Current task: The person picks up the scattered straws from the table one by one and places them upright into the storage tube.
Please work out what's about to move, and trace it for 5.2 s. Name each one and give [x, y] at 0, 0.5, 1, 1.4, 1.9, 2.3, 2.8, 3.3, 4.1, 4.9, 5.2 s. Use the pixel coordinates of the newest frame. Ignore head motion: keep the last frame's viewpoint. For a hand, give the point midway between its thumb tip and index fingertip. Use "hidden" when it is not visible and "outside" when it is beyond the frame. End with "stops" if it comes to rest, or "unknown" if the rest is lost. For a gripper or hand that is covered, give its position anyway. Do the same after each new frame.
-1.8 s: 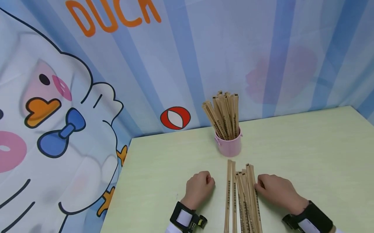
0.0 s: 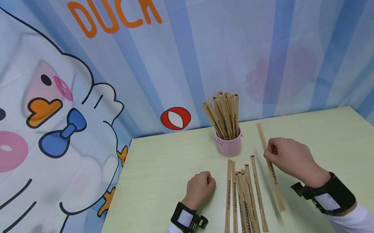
paper-wrapped straw: [271, 167] [251, 107] [238, 105] [235, 117] stops
left hand: [209, 177] [208, 177] [208, 177] [208, 177] [208, 177] [208, 177] [209, 178] [209, 178] [223, 185] [225, 190] [222, 191]
right hand: [263, 151] [249, 103] [235, 100] [233, 114] [233, 121] [234, 120] [251, 134] [264, 163] [268, 172] stops

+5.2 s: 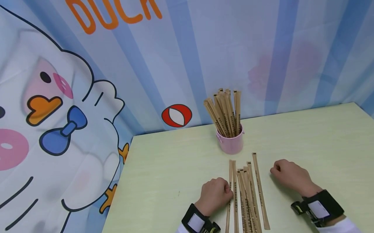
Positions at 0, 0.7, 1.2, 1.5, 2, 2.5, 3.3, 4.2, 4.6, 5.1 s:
paper-wrapped straw: [229, 196] [224, 195] [216, 170] [208, 125] [212, 100] [217, 114] [220, 121] hidden hidden hidden
left hand: [223, 188] [220, 187] [212, 162] [206, 129] [213, 107] [216, 118] [218, 128] [208, 167] [211, 176] [212, 178]
right hand: [269, 169] [269, 169] [268, 169] [269, 169] [269, 169] [269, 169] [268, 169] [269, 169] [268, 170] [257, 176]

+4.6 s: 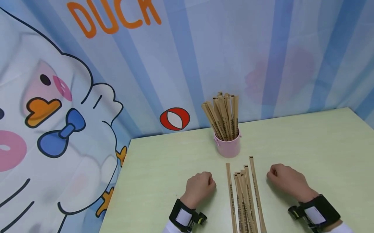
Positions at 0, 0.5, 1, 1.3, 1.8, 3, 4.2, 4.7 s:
paper-wrapped straw: [257, 194] [257, 194] [261, 195] [264, 195] [268, 182] [236, 109] [235, 122] [236, 121]
right hand: [265, 173] [254, 179] [255, 183] [259, 184] [262, 173] [233, 112] [231, 130] [246, 134]

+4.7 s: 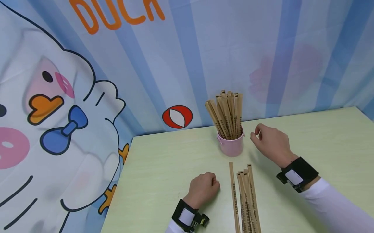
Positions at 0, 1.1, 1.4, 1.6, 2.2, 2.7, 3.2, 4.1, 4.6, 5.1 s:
paper-wrapped straw: [234, 199] [234, 199] [234, 199] [234, 199] [235, 198] [231, 196] [223, 182] [214, 103] [219, 114] [222, 122]
left hand: [212, 180] [213, 180] [214, 180] [218, 181] [228, 190] [223, 187] [218, 170] [213, 107] [217, 117] [218, 129]
right hand: [250, 134] [268, 164] stops

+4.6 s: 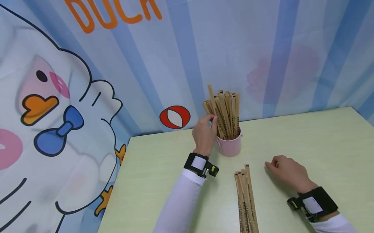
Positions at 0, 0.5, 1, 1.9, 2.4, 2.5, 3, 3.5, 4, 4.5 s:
paper-wrapped straw: [216, 114] [219, 122] [219, 121] hidden hidden hidden hidden hidden hidden hidden
paper-wrapped straw: [252, 201] [252, 201] [252, 201] [252, 201] [252, 201] [252, 201] [252, 201] [253, 202] [261, 191] [257, 129]
left hand: [214, 117] [215, 129] [214, 132] [206, 173] stops
right hand: [263, 164] [263, 164] [263, 164] [262, 165] [260, 167] [257, 169] [247, 180] [246, 182] [252, 167] [251, 118]

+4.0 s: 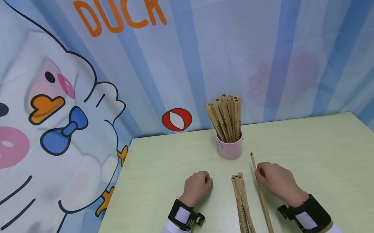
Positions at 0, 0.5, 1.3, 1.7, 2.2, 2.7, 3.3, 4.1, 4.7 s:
paper-wrapped straw: [261, 194] [258, 132] [241, 114] [238, 124] stops
left hand: [206, 177] [206, 178] [206, 178] [207, 178] [206, 178] [206, 178] [207, 178] [208, 178] [232, 191]
right hand: [253, 170] [252, 121] [238, 109] [231, 125] [229, 126] [241, 132] [261, 158] [265, 167] [265, 167]

